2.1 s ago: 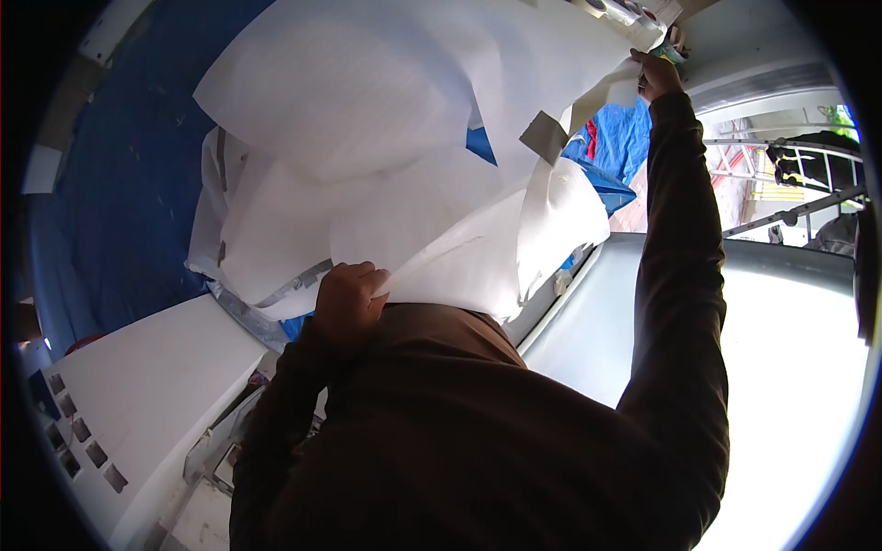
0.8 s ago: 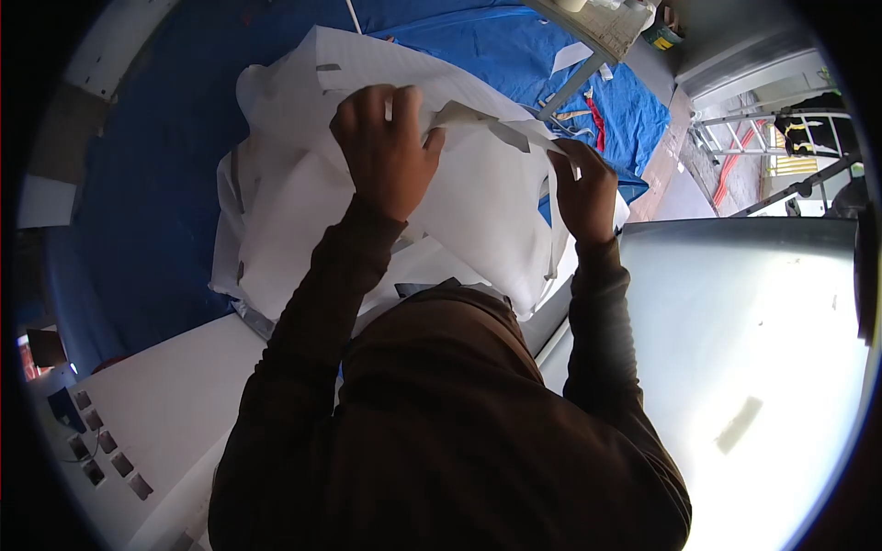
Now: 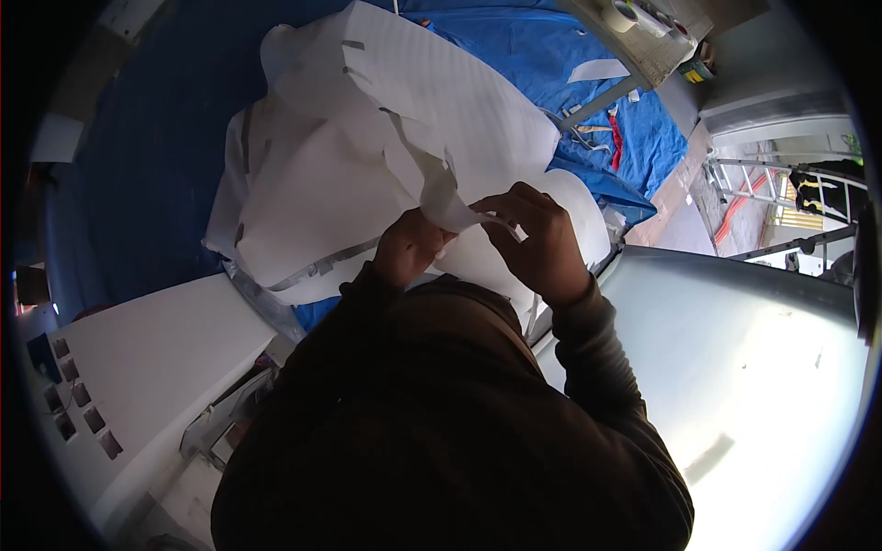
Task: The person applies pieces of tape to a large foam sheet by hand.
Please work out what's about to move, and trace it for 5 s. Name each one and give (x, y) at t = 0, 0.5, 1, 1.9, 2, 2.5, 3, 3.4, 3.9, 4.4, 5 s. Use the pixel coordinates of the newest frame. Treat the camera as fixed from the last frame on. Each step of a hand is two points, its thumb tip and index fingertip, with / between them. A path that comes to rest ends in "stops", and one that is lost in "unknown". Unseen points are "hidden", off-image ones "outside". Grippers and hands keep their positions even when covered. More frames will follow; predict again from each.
large white foam sheet with tape patches: (475, 145) (442, 148) (446, 148) (468, 186) (470, 189) (524, 189) (505, 196) (510, 192) (478, 183) (460, 183) (471, 171)
left hand: (423, 222)/(448, 224) (440, 214)/(459, 217) (458, 218)/(461, 216) (400, 200)/(406, 174) (404, 195)/(409, 164) (490, 154)/(475, 97) (370, 155)/(374, 155) (403, 146)/(398, 134) (473, 254)/(447, 266) (486, 250)/(482, 262) (461, 233)/(458, 237)
right hand: (493, 229)/(489, 211) (453, 211)/(455, 213) (471, 232)/(464, 228) (575, 192)/(579, 190) (574, 192)/(574, 190) (676, 225)/(658, 248) (533, 318)/(531, 313) (514, 305)/(516, 307) (503, 271)/(493, 281) (494, 266)/(484, 265) (500, 235)/(503, 237)

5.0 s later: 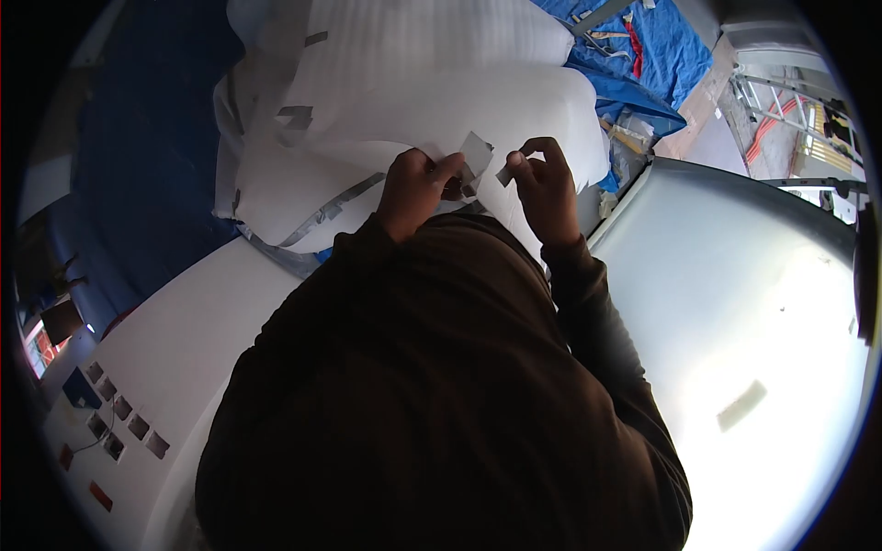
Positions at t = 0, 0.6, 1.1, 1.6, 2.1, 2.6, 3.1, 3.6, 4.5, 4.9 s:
large white foam sheet with tape patches: (462, 83) (429, 86) (382, 79) (310, 93) (384, 70) (489, 83) (548, 68) (518, 59) (539, 107) (586, 111)
left hand: (460, 158)/(459, 163) (446, 158)/(450, 155) (450, 167)/(453, 162) (448, 192)/(449, 178) (453, 190)/(449, 188) (472, 199)/(471, 184) (499, 207)/(493, 192) (481, 196)/(481, 189) outside (416, 19)/outside
right hand: (508, 157)/(513, 157) (456, 186)/(464, 172) (478, 180)/(491, 174) (442, 155)/(460, 162) (476, 193)/(462, 163) (490, 212)/(484, 196) (503, 211)/(506, 206) (509, 205)/(496, 197) (693, 148)/(697, 141) unknown

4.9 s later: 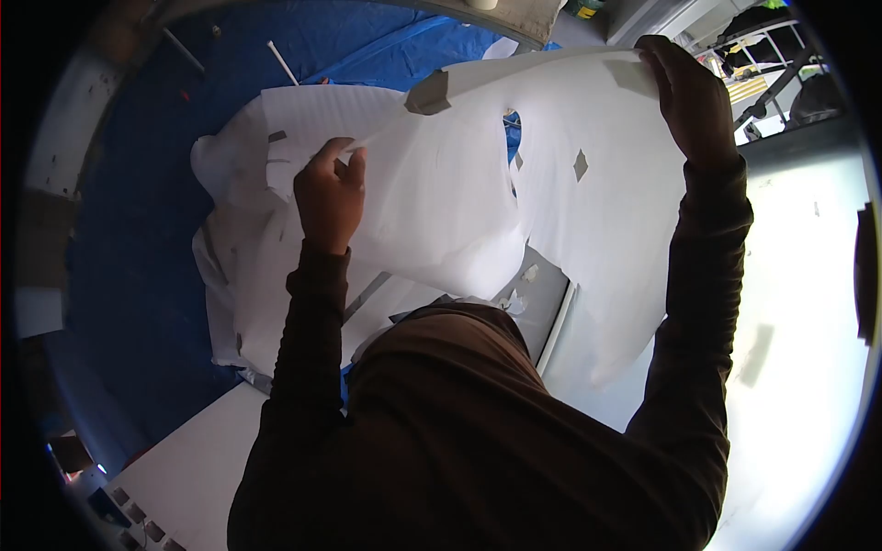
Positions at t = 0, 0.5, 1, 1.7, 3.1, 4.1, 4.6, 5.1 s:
large white foam sheet with tape patches: (489, 179) (453, 190) (482, 202) (454, 208) (430, 186) (404, 212) (408, 209) (383, 211)
left hand: (367, 153)/(352, 139) (395, 145)/(385, 105) (419, 149)/(429, 118) (400, 159)/(405, 165) (453, 224)/(455, 211) (395, 286)/(404, 277) (399, 291)/(407, 279) (353, 278)/(318, 226)
right hand: (647, 56)/(647, 47) (569, 91)/(566, 112) (598, 106)/(597, 101) (588, 155)/(589, 148) (472, 261)/(464, 250) (430, 254)/(419, 255) (431, 244)/(417, 244) (550, 197)/(536, 198)

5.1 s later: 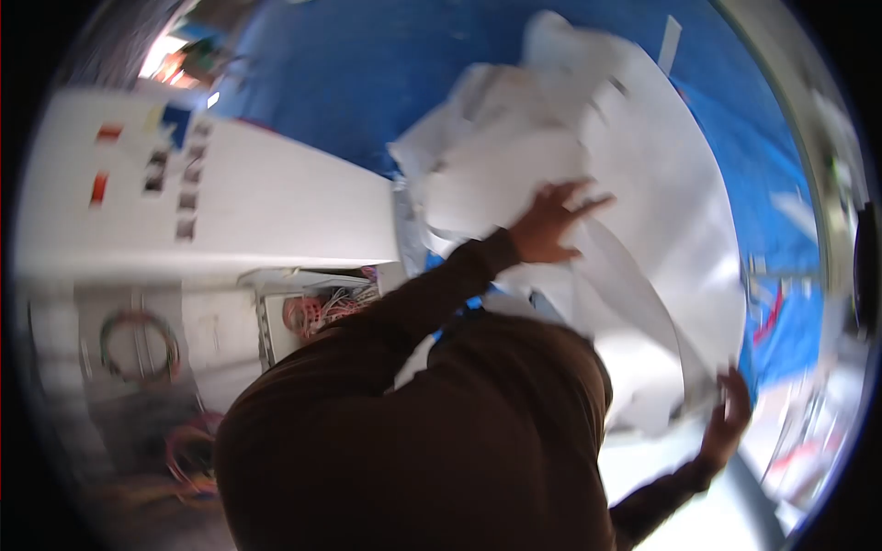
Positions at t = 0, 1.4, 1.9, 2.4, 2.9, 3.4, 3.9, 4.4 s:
large white foam sheet with tape patches: (648, 248) (783, 445) (723, 514) (713, 364) (657, 298) (646, 277) (666, 266) (683, 253)
left hand: (579, 257)/(611, 201) (804, 329)/(834, 284) (768, 423)/(777, 415) (626, 186)/(632, 188) (549, 245)/(547, 223) (573, 256)/(573, 252) (594, 268)/(592, 260) (496, 200)/(487, 179)

